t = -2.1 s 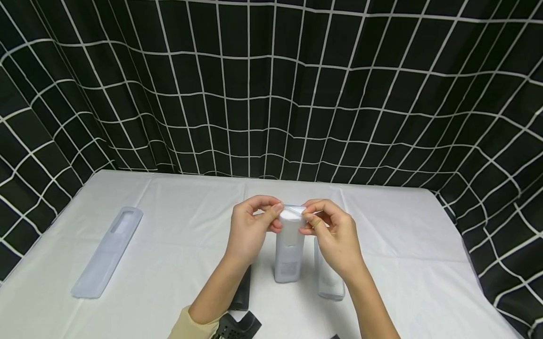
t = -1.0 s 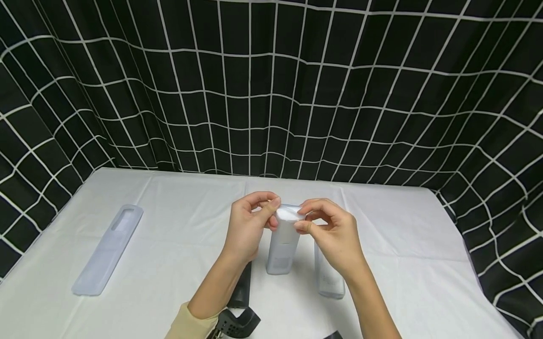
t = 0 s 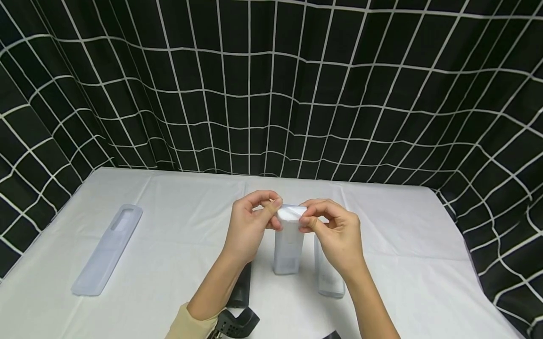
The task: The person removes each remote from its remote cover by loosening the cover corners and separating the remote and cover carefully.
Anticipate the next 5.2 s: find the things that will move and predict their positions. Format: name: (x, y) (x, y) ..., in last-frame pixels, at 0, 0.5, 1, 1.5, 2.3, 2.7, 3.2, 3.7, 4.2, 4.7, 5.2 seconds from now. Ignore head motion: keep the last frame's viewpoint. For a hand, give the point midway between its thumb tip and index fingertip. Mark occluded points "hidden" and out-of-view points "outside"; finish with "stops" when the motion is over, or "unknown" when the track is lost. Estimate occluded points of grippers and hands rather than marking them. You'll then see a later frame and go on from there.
white remote control: (288, 240) (293, 241) (295, 247) (292, 257) (290, 247) (293, 239) (292, 239) stops
translucent silicone remote cover: (288, 241) (293, 242) (295, 248) (292, 258) (290, 247) (293, 239) (292, 239) stops
left hand: (292, 199) (292, 198) (294, 200) (294, 200) (296, 200) (297, 207) (296, 211) (296, 213) (296, 213) (300, 215) (297, 212)

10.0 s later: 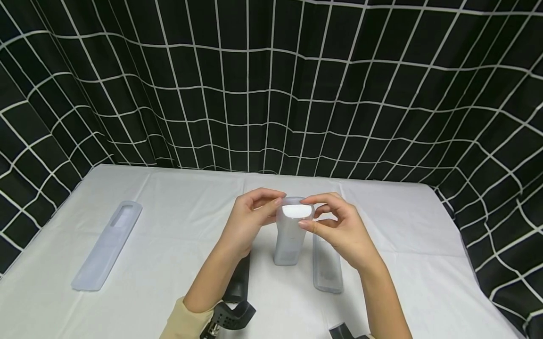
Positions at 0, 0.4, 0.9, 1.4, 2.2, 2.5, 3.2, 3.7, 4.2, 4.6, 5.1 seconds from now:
white remote control: (291, 234) (292, 233) (291, 228) (294, 218) (303, 208) (302, 208) (298, 219) (294, 221) stops
translucent silicone remote cover: (290, 234) (291, 232) (290, 228) (291, 219) (300, 209) (300, 209) (294, 219) (290, 222) stops
left hand: (294, 196) (297, 195) (300, 197) (303, 204) (300, 214) (300, 214) (294, 219) (290, 220) (288, 223) (284, 222) (280, 218)
right hand: (310, 211) (310, 211) (321, 200) (330, 194) (342, 194) (340, 195) (332, 207) (331, 210) (326, 217) (327, 218) (331, 216)

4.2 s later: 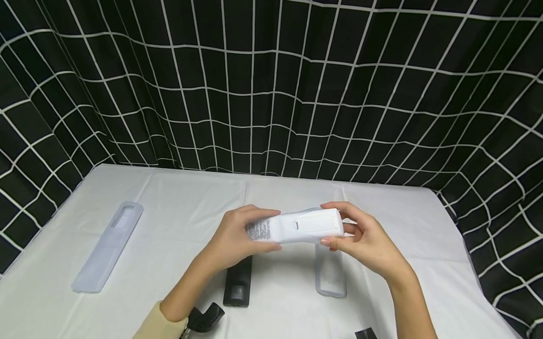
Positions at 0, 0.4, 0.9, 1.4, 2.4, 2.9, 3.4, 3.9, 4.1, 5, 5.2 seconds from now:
white remote control: (293, 227) (292, 226) (294, 224) (299, 214) (299, 217) (298, 219) (297, 220) (298, 220) (299, 218) (305, 213) (305, 213)
translucent silicone remote cover: (289, 227) (289, 226) (290, 224) (295, 213) (295, 216) (295, 218) (294, 220) (294, 219) (295, 217) (300, 212) (300, 213)
left hand: (291, 226) (287, 225) (283, 221) (269, 198) (265, 203) (265, 206) (261, 202) (259, 200) (261, 199) (266, 213) (265, 212)
right hand: (330, 220) (331, 221) (335, 219) (339, 215) (337, 217) (339, 218) (340, 223) (340, 222) (340, 220) (346, 216) (345, 217)

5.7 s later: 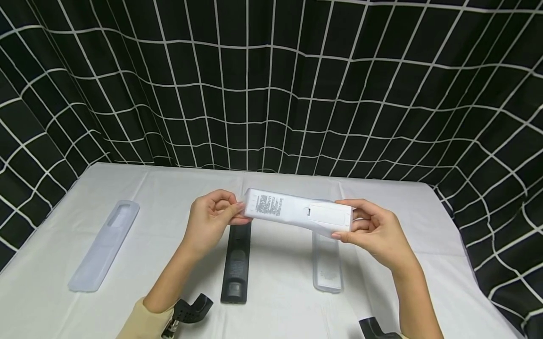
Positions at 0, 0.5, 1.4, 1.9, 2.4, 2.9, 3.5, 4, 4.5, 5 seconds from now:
translucent silicone remote cover: (294, 210) (294, 211) (288, 210) (287, 211) (288, 211) (288, 211) (286, 211) (285, 210) (281, 208) (272, 205)
left hand: (255, 204) (253, 204) (260, 197) (256, 197) (257, 198) (257, 197) (252, 195) (249, 195) (245, 193) (240, 190)
right hand: (341, 217) (342, 218) (336, 212) (336, 212) (336, 211) (339, 209) (339, 211) (341, 212) (344, 210) (352, 208)

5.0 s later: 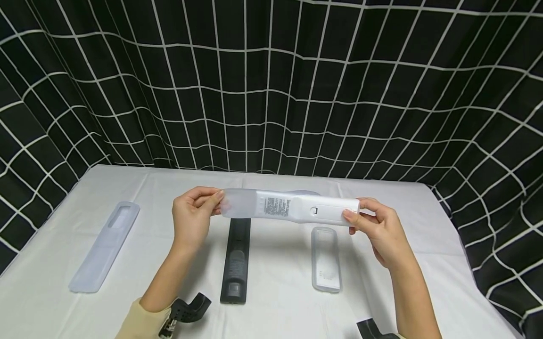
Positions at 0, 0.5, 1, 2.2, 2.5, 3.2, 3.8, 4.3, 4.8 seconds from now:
white remote control: (307, 209) (310, 209) (316, 209) (312, 221) (312, 220) (314, 213) (321, 215) stops
translucent silicone remote cover: (271, 205) (265, 204) (268, 208) (269, 244) (269, 245) (273, 246) (279, 249) stops
left hand: (239, 191) (235, 190) (242, 196) (274, 230) (274, 231) (279, 230) (283, 236) stops
right hand: (349, 209) (350, 207) (355, 205) (353, 194) (352, 195) (350, 189) (356, 188) (358, 188) (361, 187)

